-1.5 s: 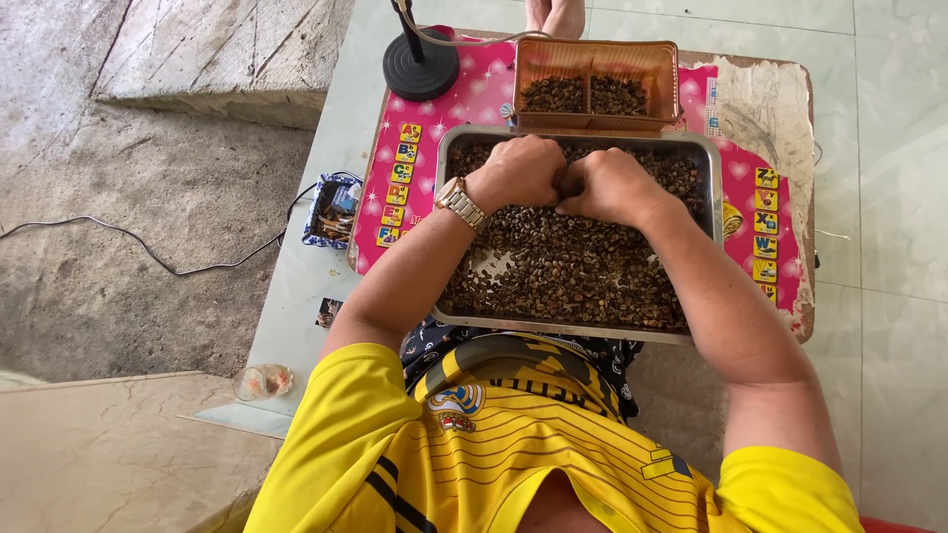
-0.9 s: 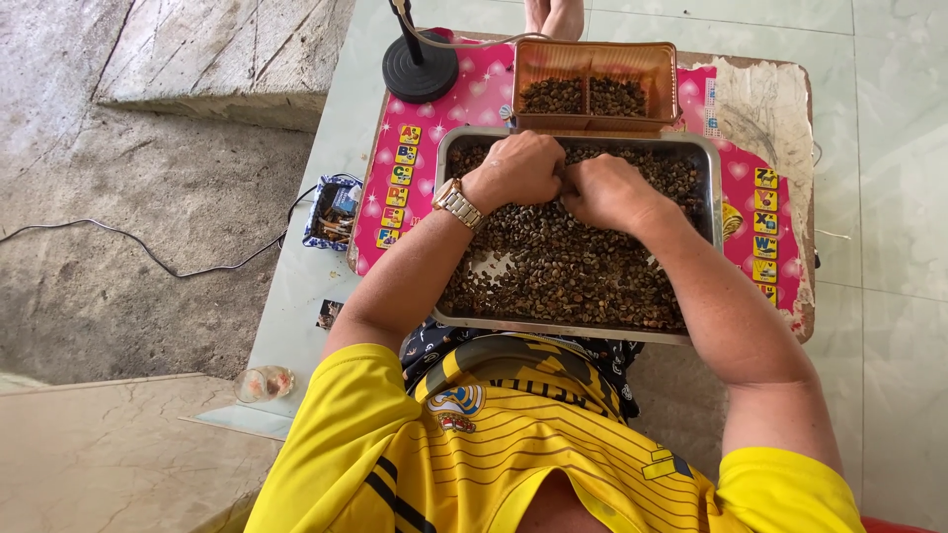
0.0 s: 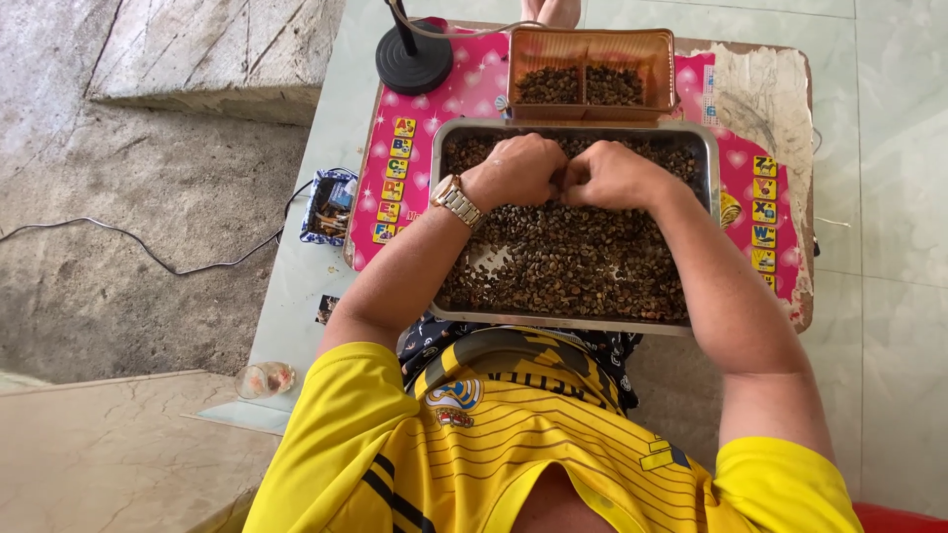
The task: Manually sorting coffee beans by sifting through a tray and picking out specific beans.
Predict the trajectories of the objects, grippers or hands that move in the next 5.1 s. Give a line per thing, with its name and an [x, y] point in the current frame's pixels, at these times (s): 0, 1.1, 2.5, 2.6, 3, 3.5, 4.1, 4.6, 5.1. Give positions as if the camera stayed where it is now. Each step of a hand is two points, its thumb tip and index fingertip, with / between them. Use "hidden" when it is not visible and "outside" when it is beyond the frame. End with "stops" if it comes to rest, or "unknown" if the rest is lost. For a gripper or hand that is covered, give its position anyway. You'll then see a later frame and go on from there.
left hand: [551, 190]/[550, 193] [551, 185]/[545, 184] [559, 149]/[559, 154] [553, 144]/[555, 148] [547, 156]/[542, 160] [559, 221]/[562, 210] [574, 180]/[570, 181] [548, 180]/[548, 178] [545, 206]/[545, 201]
right hand: [564, 201]/[566, 200] [570, 201]/[571, 201] [568, 189]/[567, 188] [563, 195]/[565, 191] [562, 195]/[571, 192] [582, 145]/[583, 160] [568, 198]/[578, 206] [536, 223]/[545, 218] [561, 184]/[558, 195]

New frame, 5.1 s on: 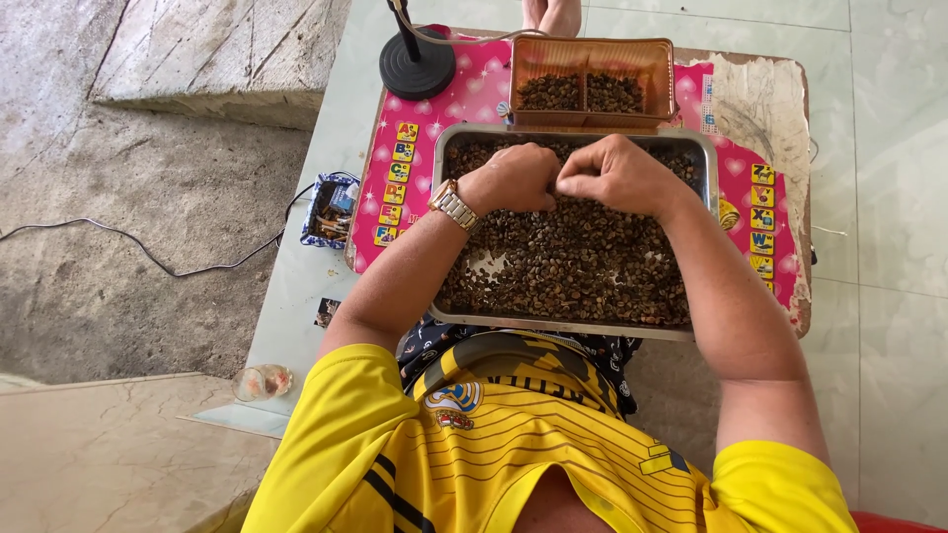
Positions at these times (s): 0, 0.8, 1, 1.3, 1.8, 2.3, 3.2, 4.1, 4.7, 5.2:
left hand: [548, 204]/[549, 200] [559, 148]/[559, 158] [564, 142]/[565, 151] [548, 139]/[555, 147] [543, 199]/[546, 194] [546, 182]/[539, 186] [553, 175]/[551, 178] [544, 181]/[540, 182] [543, 196]/[534, 193] [548, 187]/[540, 187]
right hand: [565, 182]/[562, 193] [542, 217]/[537, 212] [543, 213]/[544, 214] [560, 177]/[552, 184] [566, 210]/[563, 203] [569, 203]/[575, 204] [573, 152]/[571, 168] [568, 200]/[574, 202] [570, 194]/[570, 189] [572, 191]/[572, 190]

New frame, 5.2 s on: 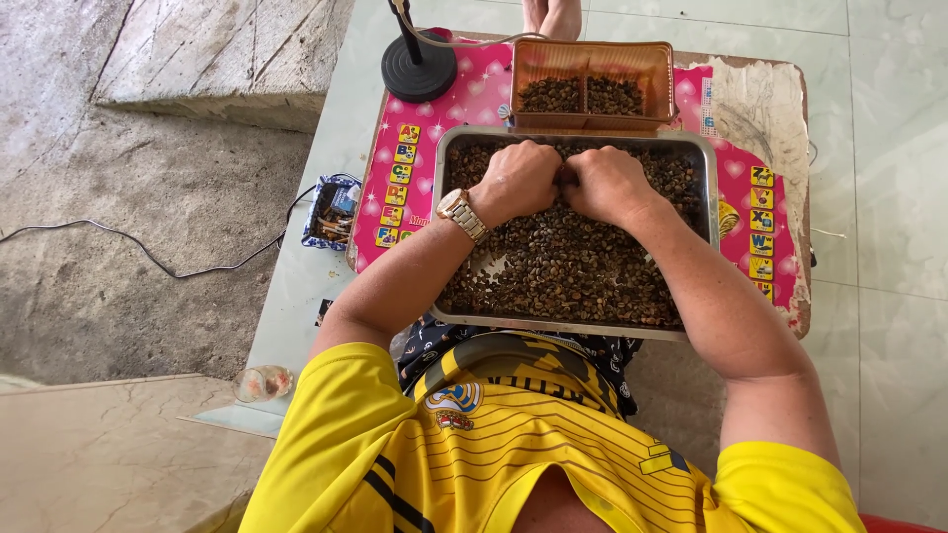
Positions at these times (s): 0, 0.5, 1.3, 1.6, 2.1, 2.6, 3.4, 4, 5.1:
left hand: [548, 186]/[540, 186] [556, 183]/[552, 183] [562, 185]/[550, 190] [599, 73]/[582, 79] [540, 165]/[537, 150] [558, 213]/[555, 178] [556, 283]/[547, 258] [605, 213]/[611, 210] [545, 183]/[542, 184]
right hand: [572, 190]/[572, 189] [578, 191]/[581, 193] [607, 122]/[598, 135] [664, 27]/[634, 72] [621, 169]/[627, 150] [562, 200]/[589, 168] [583, 256]/[581, 254] [468, 282]/[440, 231] [586, 194]/[588, 189]

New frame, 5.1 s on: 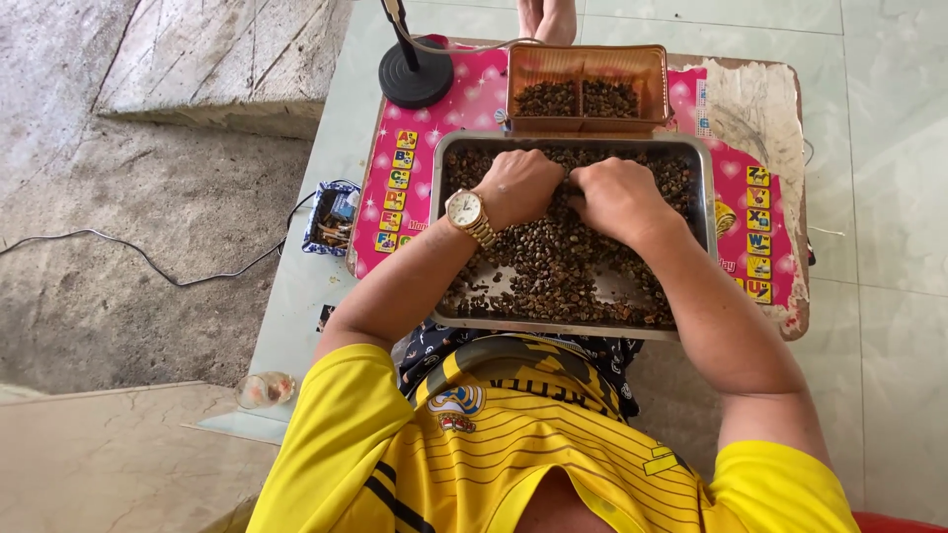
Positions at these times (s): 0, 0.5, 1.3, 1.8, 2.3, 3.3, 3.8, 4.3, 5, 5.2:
left hand: [540, 187]/[536, 188] [556, 169]/[549, 166] [544, 189]/[550, 192] [554, 158]/[554, 162] [550, 161]/[554, 166] [548, 185]/[542, 185] [550, 179]/[547, 177] [544, 201]/[541, 197] [547, 160]/[548, 170] [538, 158]/[549, 163]
right hand: [580, 198]/[582, 192] [570, 176]/[578, 188] [572, 200]/[572, 190] [571, 173]/[568, 170] [568, 160]/[576, 161] [577, 198]/[578, 197] [588, 146]/[584, 156] [576, 201]/[578, 196] [567, 172]/[577, 189] [584, 149]/[574, 157]

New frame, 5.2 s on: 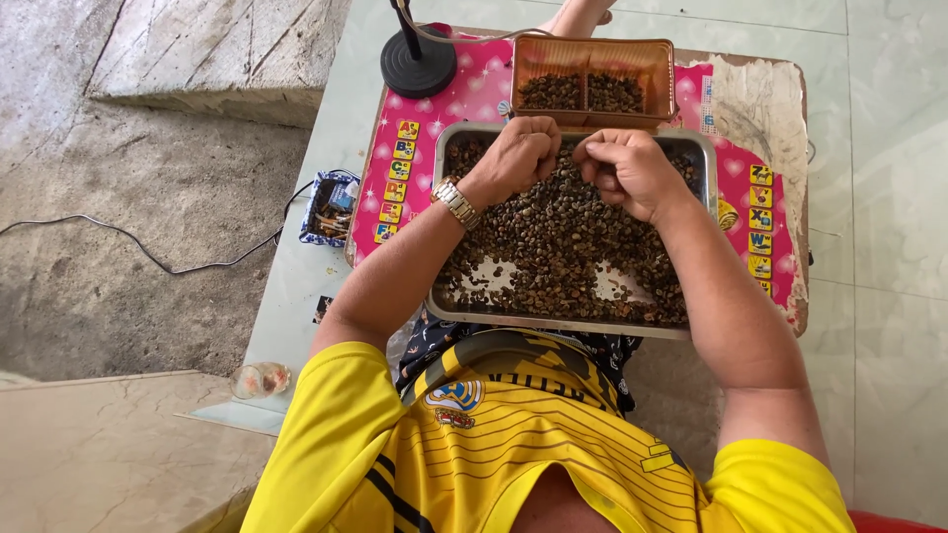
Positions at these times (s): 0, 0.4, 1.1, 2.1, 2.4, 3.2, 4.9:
left hand: [544, 152]/[555, 157] [546, 189]/[544, 187] [556, 184]/[548, 182] [552, 156]/[556, 165] [551, 193]/[553, 192] [552, 187]/[548, 185] [554, 97]/[554, 109]
right hand: [591, 144]/[581, 152] [580, 189]/[578, 187] [573, 187]/[580, 187] [575, 191]/[572, 189] [594, 139]/[597, 151] [565, 186]/[574, 188] [584, 135]/[587, 144]

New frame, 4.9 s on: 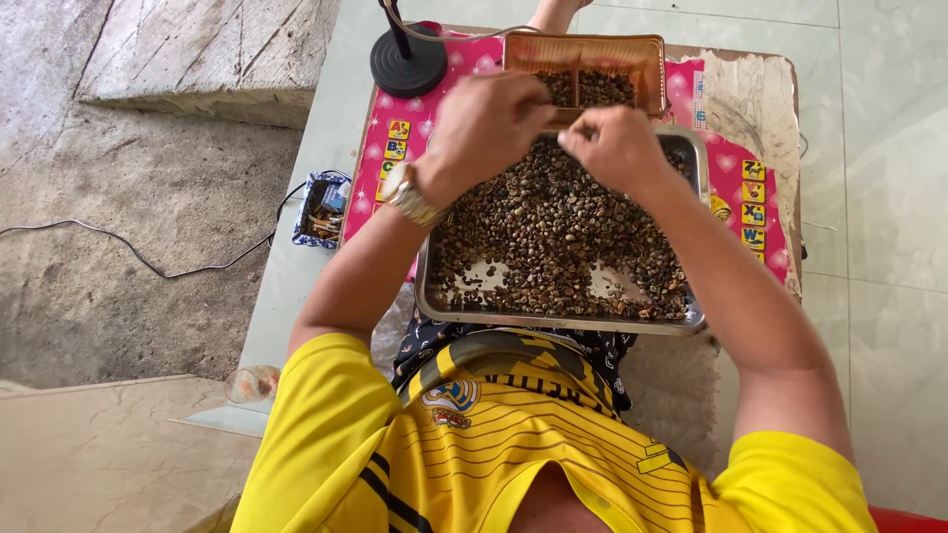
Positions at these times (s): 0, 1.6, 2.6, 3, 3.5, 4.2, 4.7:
left hand: [541, 101]/[542, 113] outside/[300, 20] [540, 182]/[537, 189] [546, 187]/[541, 179] [557, 163]/[555, 157] [550, 185]/[545, 178] [551, 180]/[551, 178]
right hand: [573, 137]/[577, 147] [554, 209]/[566, 207] [571, 186]/[571, 182] [572, 177]/[572, 176] [588, 149]/[580, 153] [568, 184]/[573, 182] [591, 159]/[582, 160]

